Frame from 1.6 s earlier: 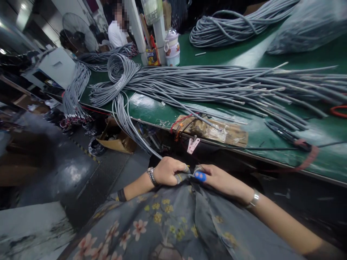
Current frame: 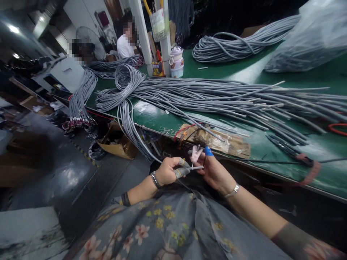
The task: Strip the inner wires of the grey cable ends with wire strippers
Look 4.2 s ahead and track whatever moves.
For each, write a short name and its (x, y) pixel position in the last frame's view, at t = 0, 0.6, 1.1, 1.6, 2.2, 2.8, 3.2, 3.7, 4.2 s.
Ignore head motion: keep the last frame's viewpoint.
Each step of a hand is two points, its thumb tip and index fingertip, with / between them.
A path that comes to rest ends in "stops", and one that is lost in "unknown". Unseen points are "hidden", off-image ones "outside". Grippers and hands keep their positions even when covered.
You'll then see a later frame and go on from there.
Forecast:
grey cable: (158, 160) (155, 161) (158, 159) (159, 160) (159, 161) (150, 166) (150, 167) (151, 166) (155, 165)
left hand: (194, 172)/(187, 172) (190, 170)/(186, 169) (195, 168)/(188, 167) (195, 169)/(188, 169) (189, 183)/(184, 182) (183, 179)/(176, 180) (183, 180)/(175, 181) (187, 185)/(177, 183) (189, 187)/(180, 185)
right hand: (201, 147)/(194, 155) (198, 148)/(194, 160) (198, 148)/(191, 155) (204, 146)/(193, 155) (195, 169)/(195, 181) (204, 177)/(208, 180) (202, 178)/(210, 184) (194, 174)/(199, 185) (200, 178)/(204, 185)

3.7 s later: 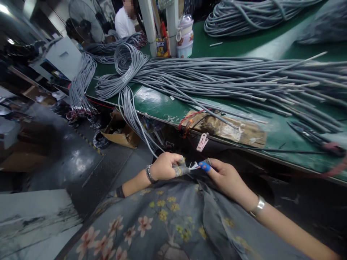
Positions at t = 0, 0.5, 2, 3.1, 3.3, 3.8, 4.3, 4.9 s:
grey cable: (154, 155) (158, 154) (164, 155) (153, 150) (153, 153) (155, 154) (164, 156) (165, 153)
black scissors with red strap: (315, 138) (315, 138) (315, 138) (216, 158) (204, 160) (206, 164) (217, 167) (216, 159)
left hand: (191, 174)/(180, 172) (193, 175)/(183, 173) (193, 165)/(193, 165) (185, 153)/(181, 157) (187, 156)/(181, 160) (192, 160)/(184, 162) (198, 170)/(198, 166) (203, 167)/(194, 166)
right hand: (199, 163)/(203, 173) (205, 166)/(208, 173) (208, 167)/(206, 173) unknown

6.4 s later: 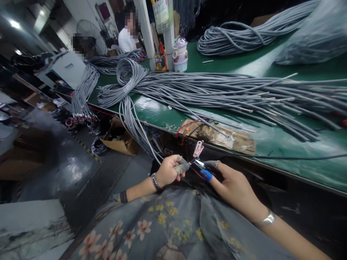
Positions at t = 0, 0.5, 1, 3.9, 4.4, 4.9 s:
grey cable: hidden hidden hidden (189, 126) (188, 126) (155, 162)
black scissors with red strap: (206, 168) (206, 171) (205, 171) hidden (290, 145) (290, 145)
left hand: (193, 165)/(184, 167) (195, 167)/(185, 169) (195, 170)/(186, 171) (159, 175)/(163, 177) (192, 163)/(188, 168) (189, 175)/(190, 173)
right hand: (205, 170)/(203, 169) (205, 172)/(201, 171) (200, 174)/(196, 174) unknown

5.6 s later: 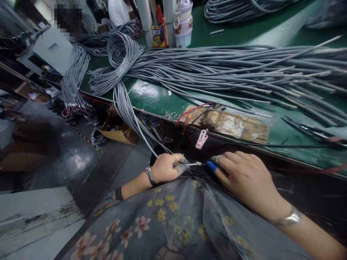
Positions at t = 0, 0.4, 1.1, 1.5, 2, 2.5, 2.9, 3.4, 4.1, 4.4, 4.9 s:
grey cable: (155, 155) (155, 153) (158, 153) (157, 152) (157, 153) (157, 152) (162, 154) stops
thin metal pick: (205, 164) (208, 160) (212, 153) (208, 164) hidden hidden hidden hidden hidden hidden hidden
left hand: (187, 168)/(186, 167) (188, 169)/(186, 169) (192, 176)/(188, 174) (190, 167)/(185, 168) (192, 168)/(188, 168) (191, 162)/(188, 163) (192, 166)/(191, 165) (196, 168)/(191, 164) (199, 173)/(193, 169) (197, 173)/(187, 171) (195, 170)/(186, 169)
right hand: (213, 162)/(217, 167) (206, 164)/(205, 168) (219, 157)/(216, 158) (218, 165)/(221, 171) (211, 167)/(210, 172) (211, 161)/(212, 164) (199, 161)/(200, 163) (198, 164)/(202, 166) (198, 167)/(206, 171) (195, 164)/(204, 173) (197, 167)/(194, 172)

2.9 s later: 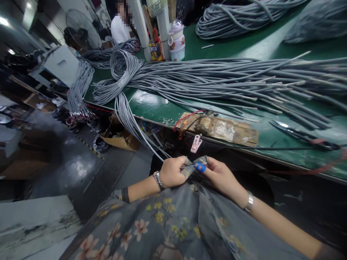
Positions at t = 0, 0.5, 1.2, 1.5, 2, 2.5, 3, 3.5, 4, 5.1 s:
grey cable: (160, 158) (160, 158) (161, 156) (161, 156) (160, 156) (161, 155) (160, 157) (153, 152) (157, 150) (154, 152)
left hand: (190, 170)/(189, 169) (194, 172)/(190, 168) (196, 177)/(191, 174) (194, 177)/(186, 175) (192, 174)/(184, 173) (189, 181)/(190, 178) (187, 184)/(188, 180) (187, 162)/(184, 159) (193, 159)/(188, 156) (188, 162)/(184, 159)
right hand: (194, 165)/(197, 166) (194, 168)/(199, 170) (194, 171)/(203, 174) (192, 168)/(202, 177) (193, 170)/(192, 175) (202, 157)/(207, 172) (192, 164)/(200, 171) (197, 141)/(195, 153) (198, 136)/(193, 145) (198, 138)/(194, 150)

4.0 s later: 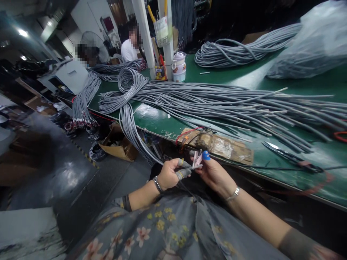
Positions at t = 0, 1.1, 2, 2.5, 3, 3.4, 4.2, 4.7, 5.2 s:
grey cable: (159, 162) (156, 164) (160, 163) (156, 168) (152, 168) (152, 168) (154, 167) stops
left hand: (195, 173)/(189, 170) (191, 176)/(186, 172) (194, 178)/(189, 176) (189, 185)/(185, 183) (186, 185)/(183, 184) (189, 188)/(182, 186) (187, 190)/(183, 187) (190, 191)/(185, 188) (188, 190)/(184, 190)
right hand: (200, 151)/(194, 160) (200, 153)/(196, 165) (207, 155)/(194, 160) (206, 174)/(201, 187) (205, 184)/(208, 187) (202, 182)/(209, 188) (201, 185)/(207, 194) (209, 180)/(213, 190) (199, 189)/(204, 197)

